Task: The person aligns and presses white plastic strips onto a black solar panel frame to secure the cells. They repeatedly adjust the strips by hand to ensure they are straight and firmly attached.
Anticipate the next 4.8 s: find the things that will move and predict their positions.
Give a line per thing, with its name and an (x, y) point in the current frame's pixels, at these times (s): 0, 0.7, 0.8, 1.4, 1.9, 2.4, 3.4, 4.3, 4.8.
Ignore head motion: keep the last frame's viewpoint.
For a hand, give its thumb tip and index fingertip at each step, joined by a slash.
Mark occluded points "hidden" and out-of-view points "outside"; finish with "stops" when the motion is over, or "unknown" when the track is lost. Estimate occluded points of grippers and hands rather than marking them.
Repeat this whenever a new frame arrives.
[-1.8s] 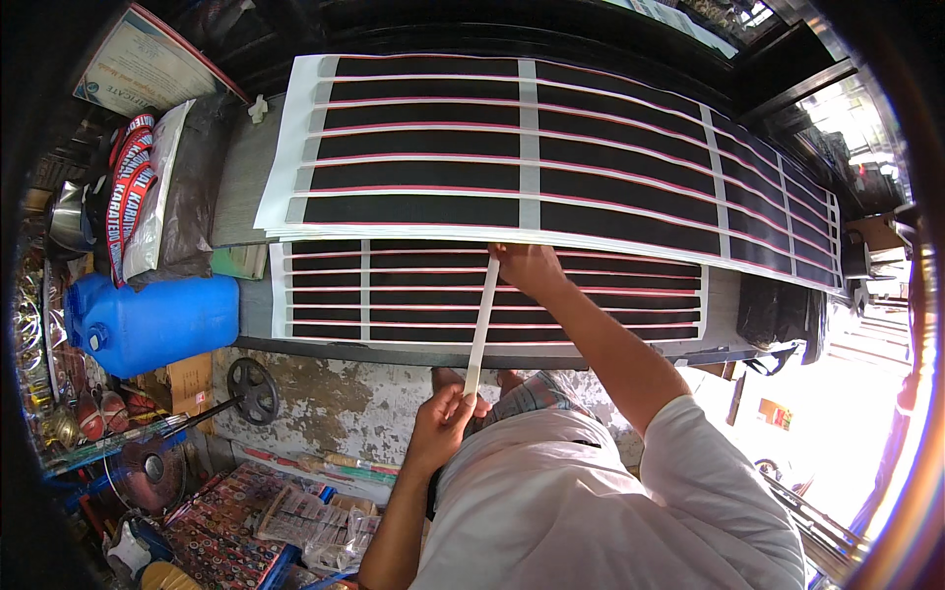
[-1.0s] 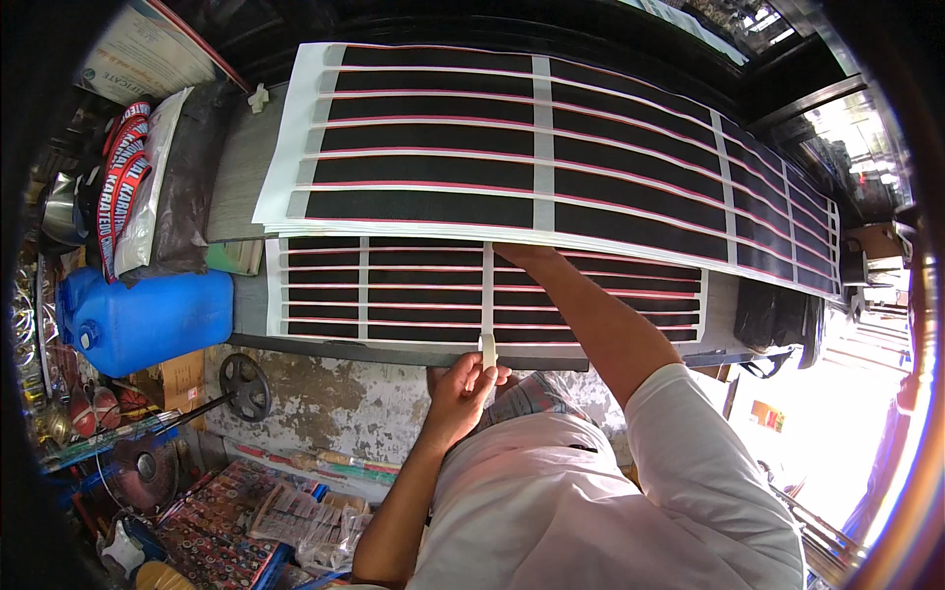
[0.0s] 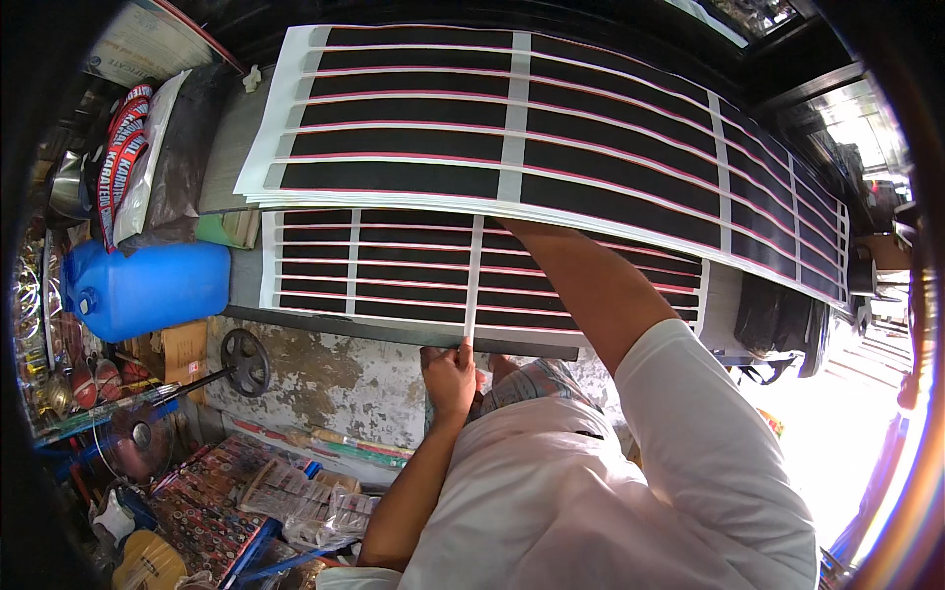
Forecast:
left hand: (470, 337)/(471, 365) (469, 333)/(471, 364) (468, 332)/(470, 363) (468, 333)/(465, 342) (480, 342)/(473, 341) (424, 390)/(399, 370) (269, 298)/(256, 284) (446, 340)/(441, 306) (449, 318)/(452, 308)
right hand: (484, 191)/(486, 184) (472, 203)/(478, 193) (467, 236)/(471, 223) (469, 331)/(465, 311) (462, 324)/(458, 304) (508, 368)/(506, 363) (532, 427)/(536, 426) (555, 360)/(557, 358) (483, 319)/(479, 308)

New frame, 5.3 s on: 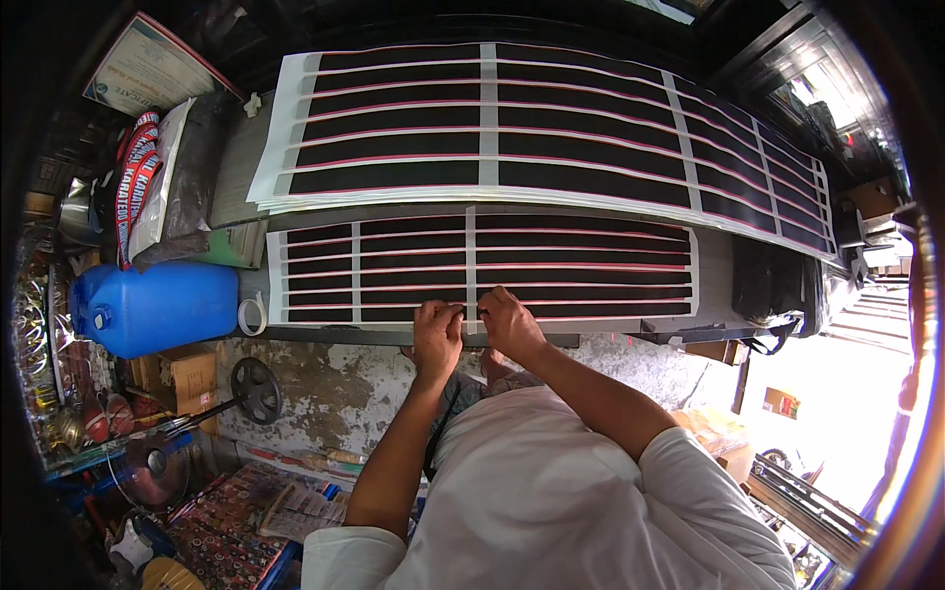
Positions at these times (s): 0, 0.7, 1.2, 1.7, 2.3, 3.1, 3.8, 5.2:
left hand: (460, 316)/(459, 308) (459, 313)/(462, 306) (463, 313)/(463, 306) (461, 309)/(456, 307) (462, 312)/(459, 309) (454, 313)/(447, 303) (454, 309)/(447, 303) (470, 338)/(472, 312)
right hand: (487, 316)/(483, 308) (489, 308)/(485, 307) (489, 310)/(485, 308) (484, 307)/(486, 304) (483, 311)/(482, 307) (491, 313)/(485, 308) (477, 314)/(470, 302) (524, 318)/(521, 307)

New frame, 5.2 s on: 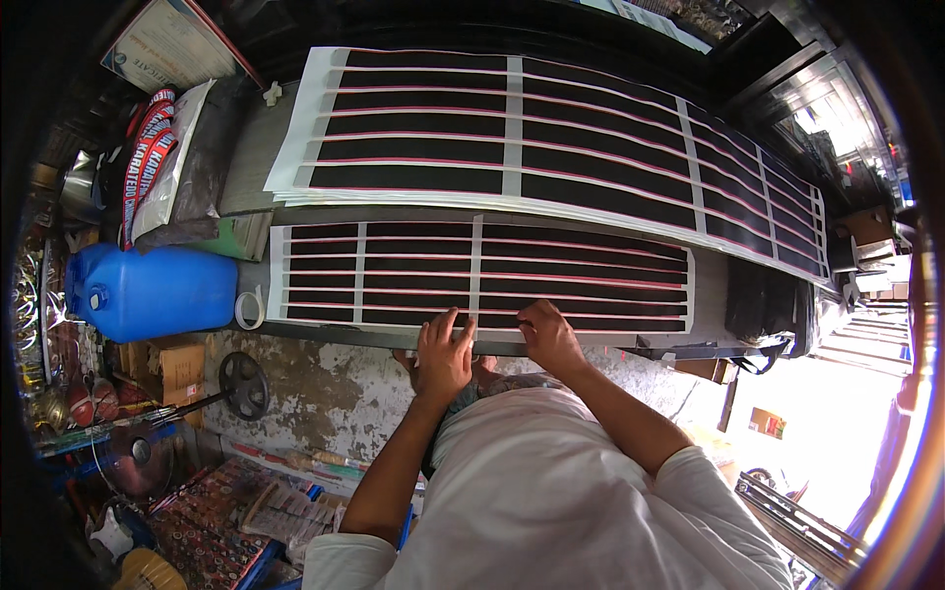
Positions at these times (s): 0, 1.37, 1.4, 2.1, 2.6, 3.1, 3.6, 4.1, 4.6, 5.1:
left hand: (469, 345)/(474, 319) (406, 332)/(393, 314) (404, 332)/(391, 314) (441, 331)/(428, 311) (478, 335)/(462, 308) (471, 336)/(457, 306) (470, 334)/(459, 305) stops
right hand: (524, 328)/(522, 317) (527, 327)/(523, 318) (527, 327)/(523, 318) (524, 323)/(520, 314) (492, 311)/(483, 297) (494, 309)/(490, 295) (496, 313)/(493, 294) (490, 309)/(494, 292) stops

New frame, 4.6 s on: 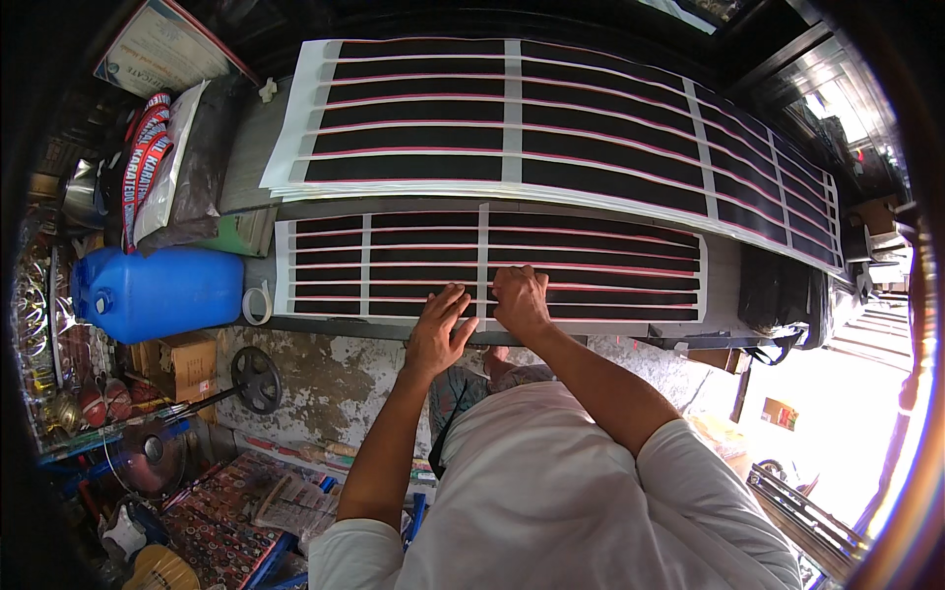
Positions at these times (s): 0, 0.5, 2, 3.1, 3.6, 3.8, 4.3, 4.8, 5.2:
left hand: (476, 321)/(467, 295) (476, 319)/(466, 296) (474, 321)/(468, 298) (389, 294)/(371, 264) (456, 306)/(435, 270) (475, 306)/(452, 269) (492, 307)/(470, 269) (481, 307)/(469, 275) (480, 307)/(468, 277)
right hand: (501, 297)/(499, 289) (502, 294)/(500, 286) (482, 300)/(484, 294) (561, 290)/(561, 278) (557, 295)/(556, 285) (549, 295)/(548, 282) (506, 283)/(505, 266) stops

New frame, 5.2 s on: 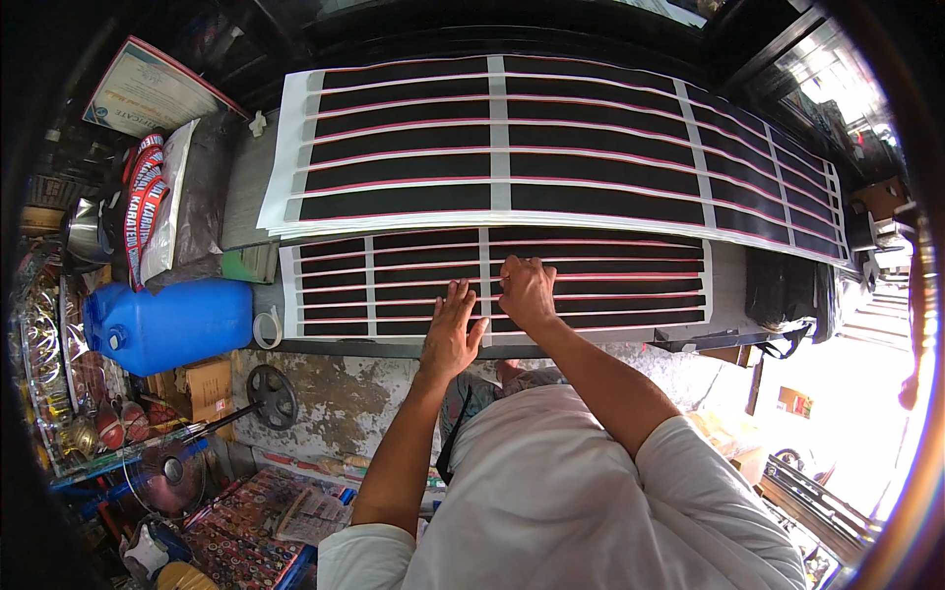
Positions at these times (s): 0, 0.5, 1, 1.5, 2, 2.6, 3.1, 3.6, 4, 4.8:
right hand: (510, 289)/(507, 276) (510, 292)/(505, 283) (503, 296)/(490, 285) (500, 295)/(492, 286) (490, 296)/(486, 286) (493, 297)/(492, 291) (513, 289)/(506, 279) (527, 276)/(528, 258) (527, 287)/(527, 256) (518, 273)/(524, 264)

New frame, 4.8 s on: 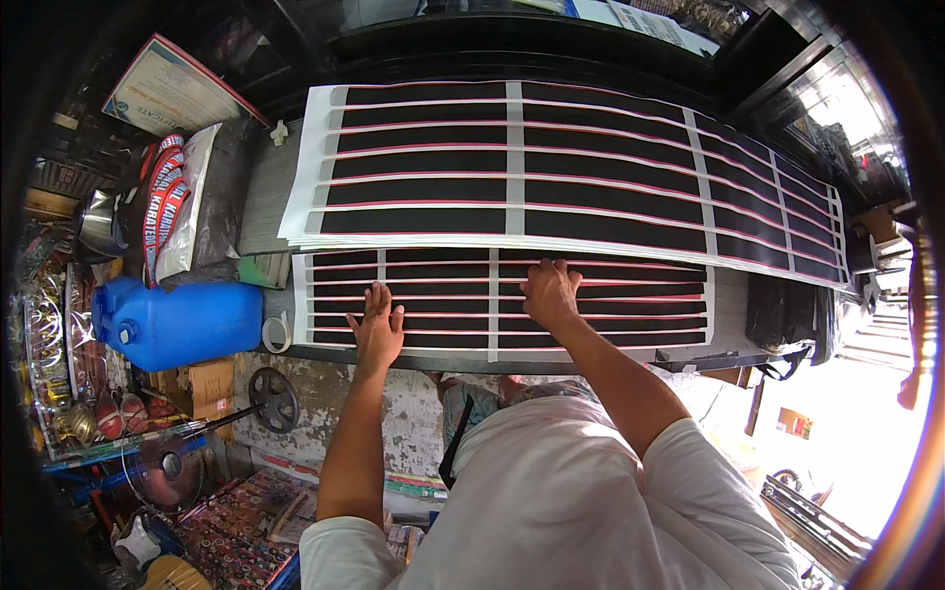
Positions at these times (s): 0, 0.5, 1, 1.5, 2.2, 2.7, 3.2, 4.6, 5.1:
right hand: (525, 290)/(531, 281) (525, 290)/(532, 283) (524, 289)/(534, 277) (514, 306)/(502, 290) (519, 297)/(511, 282) (518, 296)/(511, 280) (514, 295)/(506, 282) (517, 294)/(507, 278) (503, 296)/(497, 288)

